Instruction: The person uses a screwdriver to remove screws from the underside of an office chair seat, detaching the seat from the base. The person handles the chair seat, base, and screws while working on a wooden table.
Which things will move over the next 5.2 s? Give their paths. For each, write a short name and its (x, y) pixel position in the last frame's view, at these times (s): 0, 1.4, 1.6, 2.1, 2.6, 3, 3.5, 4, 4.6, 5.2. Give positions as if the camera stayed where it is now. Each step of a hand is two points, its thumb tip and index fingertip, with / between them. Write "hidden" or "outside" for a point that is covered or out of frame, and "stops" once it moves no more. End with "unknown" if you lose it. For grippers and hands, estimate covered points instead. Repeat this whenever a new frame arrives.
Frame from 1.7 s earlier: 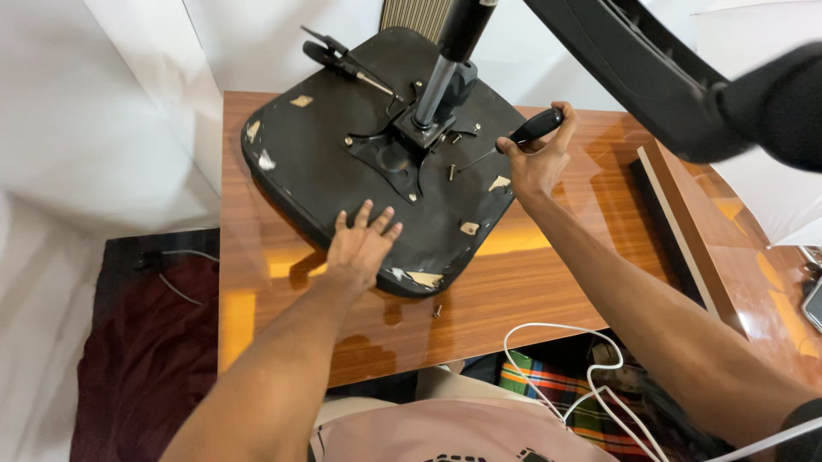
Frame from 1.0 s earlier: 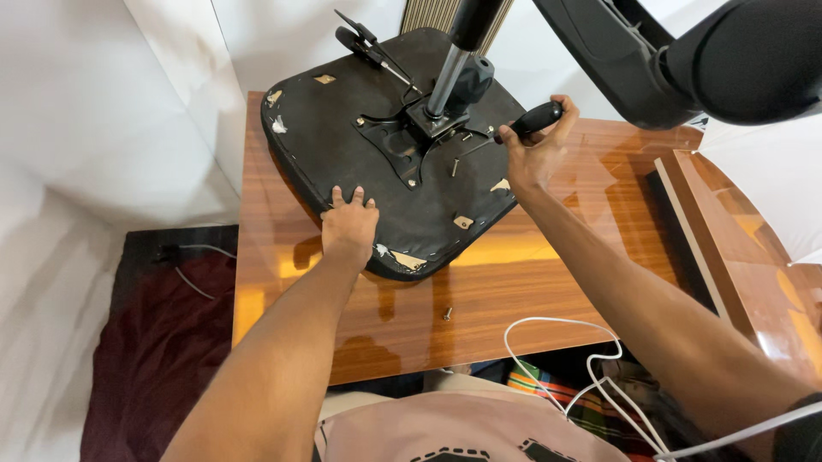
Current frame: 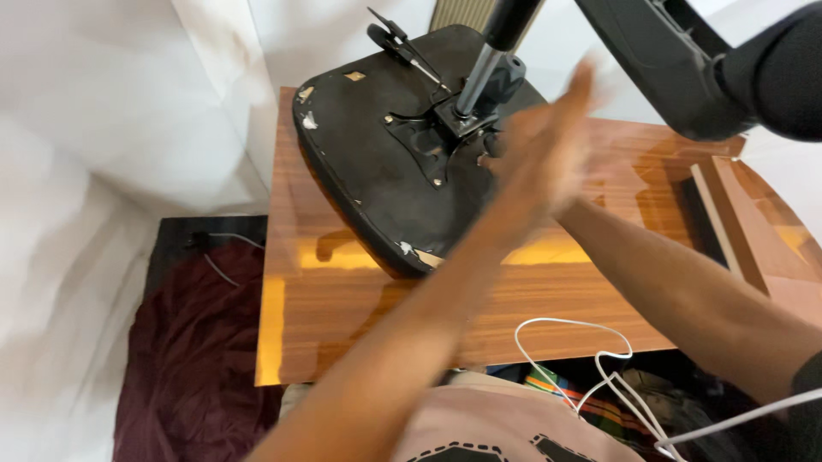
black-handled screwdriver: hidden (464, 212) (458, 239) (444, 245) (448, 253) (445, 249) (487, 243) (502, 212) (497, 216) (476, 216)
left hand: (589, 72)/(602, 105) (409, 266)/(404, 258) (421, 267)/(422, 253) (435, 266)/(429, 266) (430, 263)/(427, 264) (431, 264)/(429, 262) (432, 260)/(429, 261) (437, 262)/(428, 254) (432, 262)/(431, 258) (433, 263)/(429, 261)
right hand: (480, 147)/(488, 147) (459, 226)/(464, 212) (442, 261)/(452, 253) (425, 258)/(440, 259) (434, 263)/(440, 256) (434, 260)/(440, 255) (470, 227)/(466, 215) (500, 217)/(515, 183) (496, 227)/(510, 188) (465, 226)/(484, 177)

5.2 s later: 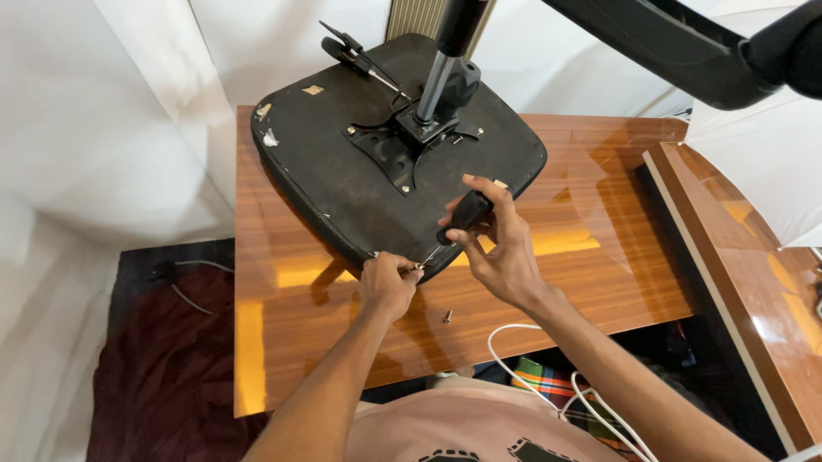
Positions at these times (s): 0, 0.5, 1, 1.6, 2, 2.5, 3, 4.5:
right hand: (450, 233)/(465, 183) (446, 241)/(480, 187) (446, 246)/(485, 200) (444, 241)/(482, 190) (441, 234)/(477, 176) (436, 236)/(471, 184) (434, 239)/(463, 184) (438, 232)/(471, 171)

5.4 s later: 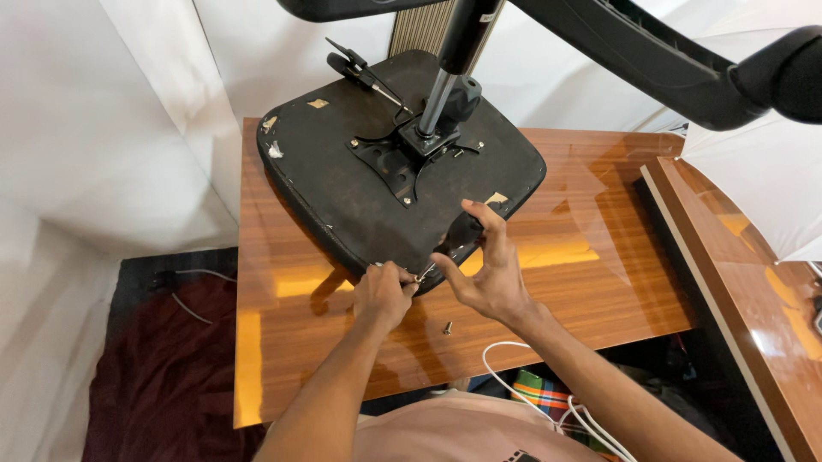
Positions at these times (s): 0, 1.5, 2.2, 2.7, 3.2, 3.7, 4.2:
right hand: (436, 256)/(468, 203) (422, 252)/(445, 196) (438, 248)/(462, 196) (427, 252)/(448, 190) (425, 250)/(445, 196) (430, 252)/(457, 190) (436, 249)/(465, 188)

